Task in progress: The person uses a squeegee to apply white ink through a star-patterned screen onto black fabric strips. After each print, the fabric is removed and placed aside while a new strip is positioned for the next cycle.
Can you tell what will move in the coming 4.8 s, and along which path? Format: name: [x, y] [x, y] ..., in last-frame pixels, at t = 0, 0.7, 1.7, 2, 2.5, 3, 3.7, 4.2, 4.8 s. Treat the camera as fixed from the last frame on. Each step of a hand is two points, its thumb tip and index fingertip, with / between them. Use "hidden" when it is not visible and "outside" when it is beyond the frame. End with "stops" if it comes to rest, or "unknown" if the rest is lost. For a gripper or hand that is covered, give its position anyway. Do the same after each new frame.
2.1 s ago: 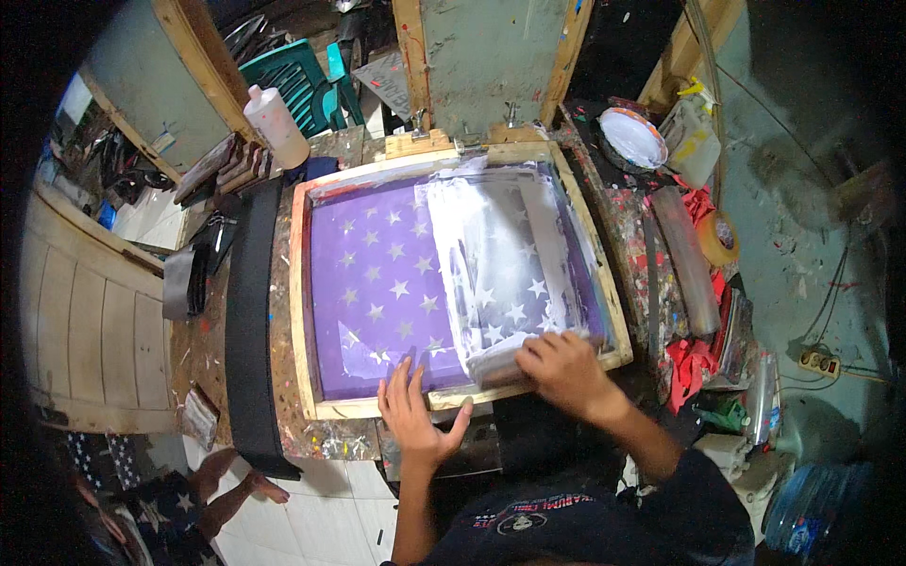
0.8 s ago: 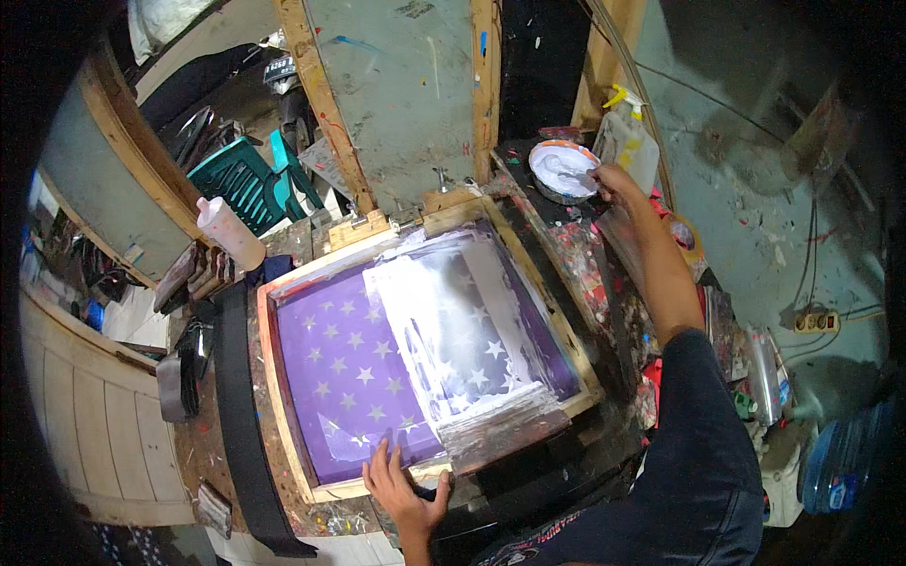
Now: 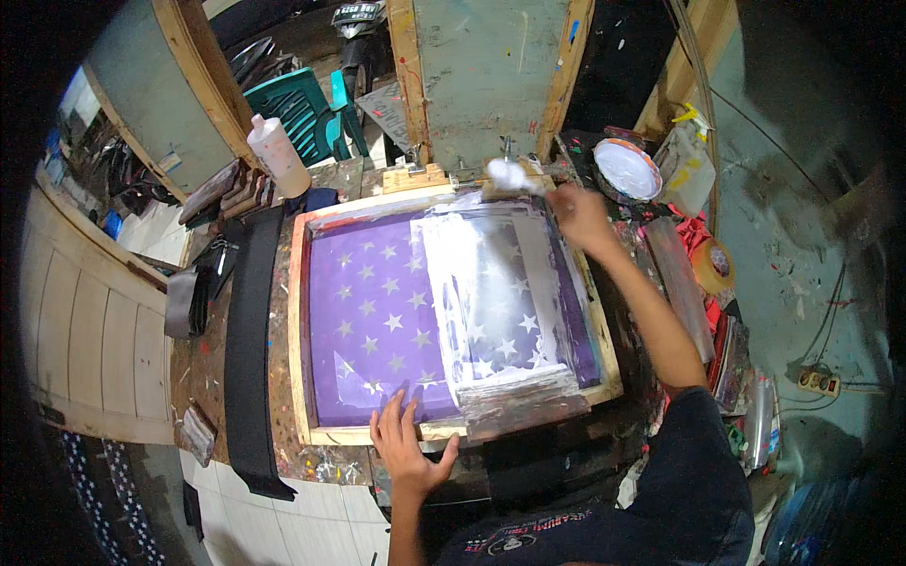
wooden squeegee: [524, 405] [524, 405] [517, 405] [513, 365] [483, 195] [504, 382] [487, 231] [486, 195] [524, 388]
ink-covered spoon: [524, 181] [483, 223] hidden hidden hidden hidden hidden hidden hidden
right hand: [548, 199]/[549, 201] [494, 232]/[506, 234] [519, 439]/[527, 396] [528, 363]/[522, 349] [475, 206]/[477, 179] [531, 379]/[513, 363] [491, 243]/[489, 218] [482, 202]/[481, 176] [538, 390]/[525, 376]

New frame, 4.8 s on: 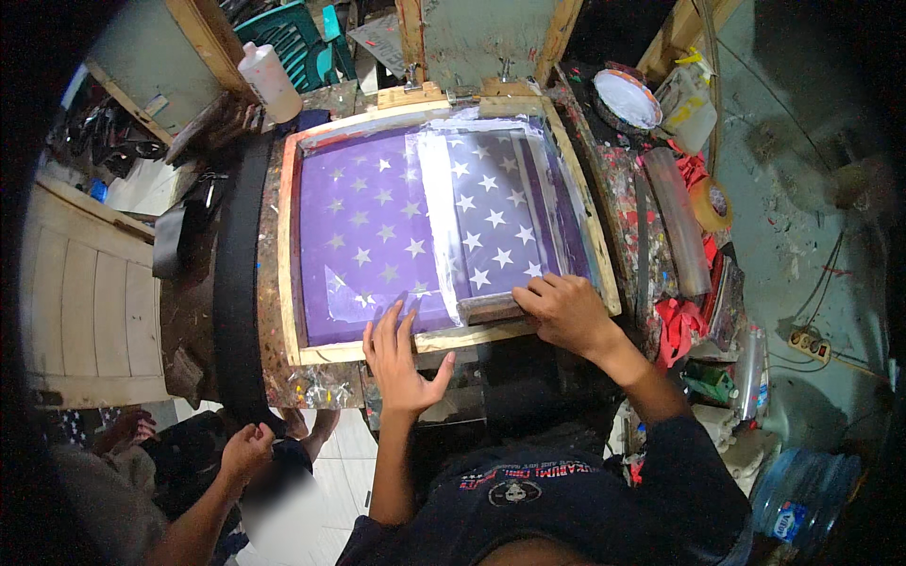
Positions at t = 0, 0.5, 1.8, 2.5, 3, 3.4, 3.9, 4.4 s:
wooden screen frame with purple star mesh: [443, 226] [443, 226] [421, 31] [383, 37] [405, 28] [412, 40] [415, 38] [430, 207]
wooden squeegee: [518, 304] [523, 312] hidden outside hidden hidden hidden [532, 278]
black fabric strip: [521, 371] [521, 371] [503, 249] [313, 350] [312, 379] [312, 379] hidden hidden
left hand: [449, 354]/[412, 311] [442, 346]/[403, 311] [459, 110]/[451, 107] [133, 311]/[127, 319] [488, 268]/[471, 200] [480, 272]/[468, 199] [483, 271]/[468, 199] [443, 340]/[395, 279]
right hand: [532, 308]/[519, 293] [515, 353]/[525, 297] outside outside outside outside outside [527, 312]/[542, 246]

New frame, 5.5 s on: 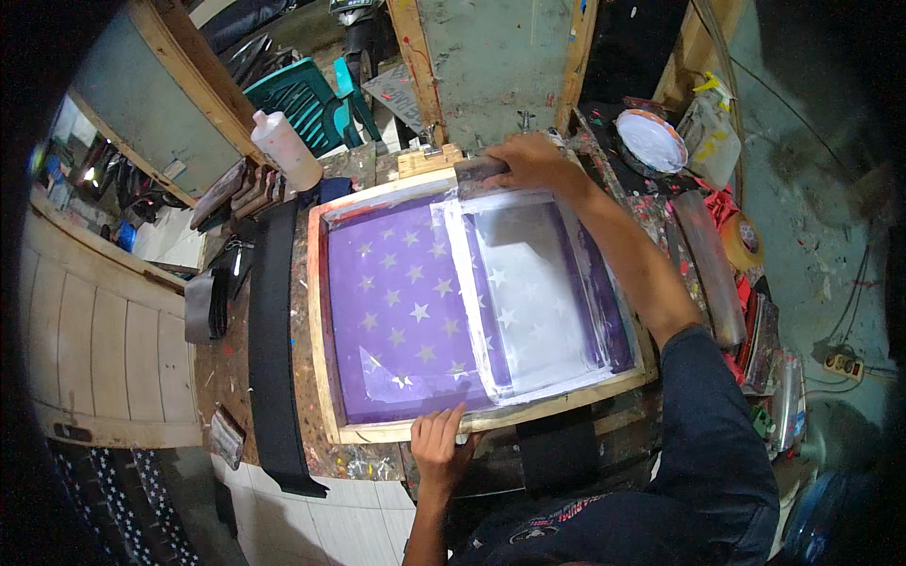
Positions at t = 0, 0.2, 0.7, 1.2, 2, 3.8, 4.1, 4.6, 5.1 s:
wooden screen frame with purple star mesh: [474, 293] [474, 293] [474, 293] [474, 293] [441, 187] hidden [413, 92] stops
wooden squeegee: [504, 173] [523, 231] [508, 200] [548, 392] [557, 128] hidden hidden hidden hidden
left hand: [480, 429]/[459, 404] [480, 432]/[459, 406] [488, 438]/[447, 411] [472, 427]/[435, 402] [431, 313]/[388, 311] [421, 290]/[395, 257] [529, 336]/[508, 261] unknown
right hand: [488, 188]/[492, 159] [508, 244]/[513, 217] [503, 212]/[506, 190] [554, 391]/[551, 383] [563, 212]/[545, 58] unknown

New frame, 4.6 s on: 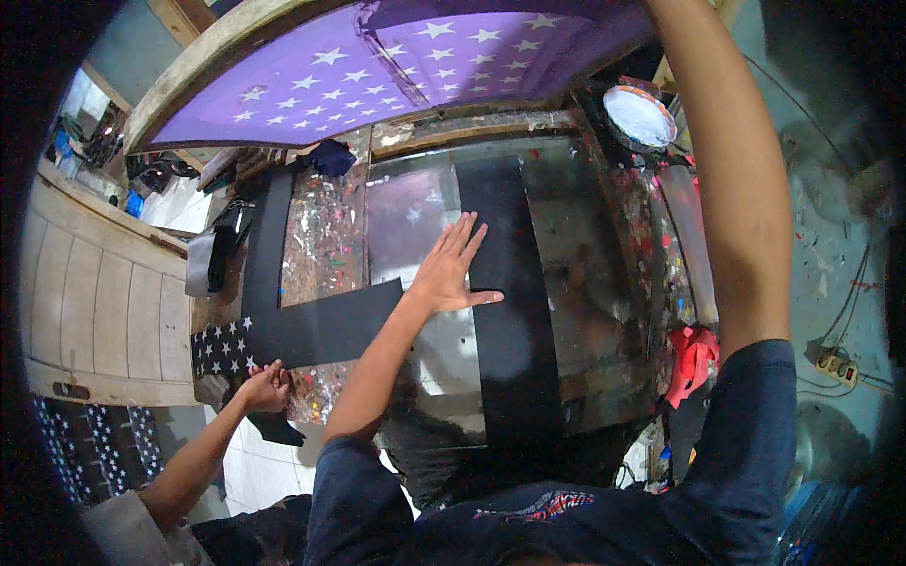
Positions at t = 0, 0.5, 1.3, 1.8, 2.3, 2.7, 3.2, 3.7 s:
wooden screen frame with purple star mesh: [396, 68] [398, 67] [455, 255] [451, 253] [451, 253] [451, 253] [451, 253] [444, 226]
wooden squeegee: hidden hidden [523, 315] [488, 151] [513, 225] [490, 164] [514, 343] [522, 301]
right hand: outside [439, 13]/outside [526, 319]/[522, 291] [474, 164]/[479, 139] [498, 219]/[494, 195] [480, 175]/[485, 154] [516, 350]/[515, 344] [507, 331]/[492, 252]

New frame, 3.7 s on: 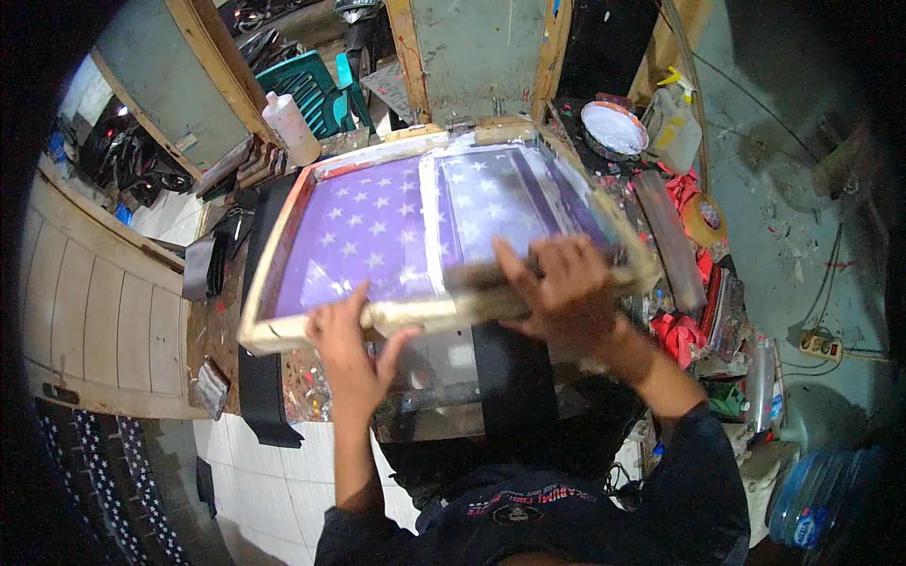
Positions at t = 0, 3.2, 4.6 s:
wooden screen frame with purple star mesh: [442, 226] hidden [474, 234]
wooden squeegee: [517, 283] hidden [494, 151]
left hand: [408, 329]/[362, 285] [512, 308]/[494, 239] [466, 364]/[455, 337]

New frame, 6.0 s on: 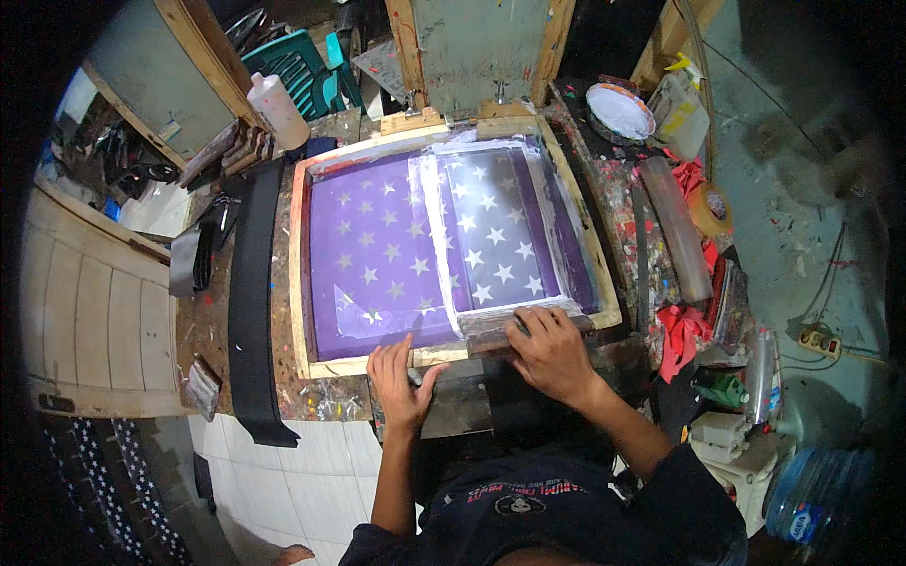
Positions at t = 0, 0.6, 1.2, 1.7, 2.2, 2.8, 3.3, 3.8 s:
wooden screen frame with purple star mesh: [446, 241] [421, 124] hidden hidden hidden [512, 39] stops
wooden squeegee: [515, 327] [499, 52] hidden hidden hidden outside outside outside
black fabric strip: [524, 399] [524, 399] [505, 293] [370, 341] [384, 334] stops
black fabric strip: [252, 297] [252, 297] [252, 297] [252, 297] [252, 297] [336, 232] [334, 248] [326, 237]
left hand: [442, 366]/[407, 336] [450, 225]/[433, 207] [470, 163]/[465, 158] [204, 249]/[202, 248] [222, 273]/[210, 281] [363, 242]/[345, 238] [346, 251]/[331, 239] [356, 250]/[299, 247]
right hand: [510, 351]/[509, 322] [506, 124]/[497, 11] unknown

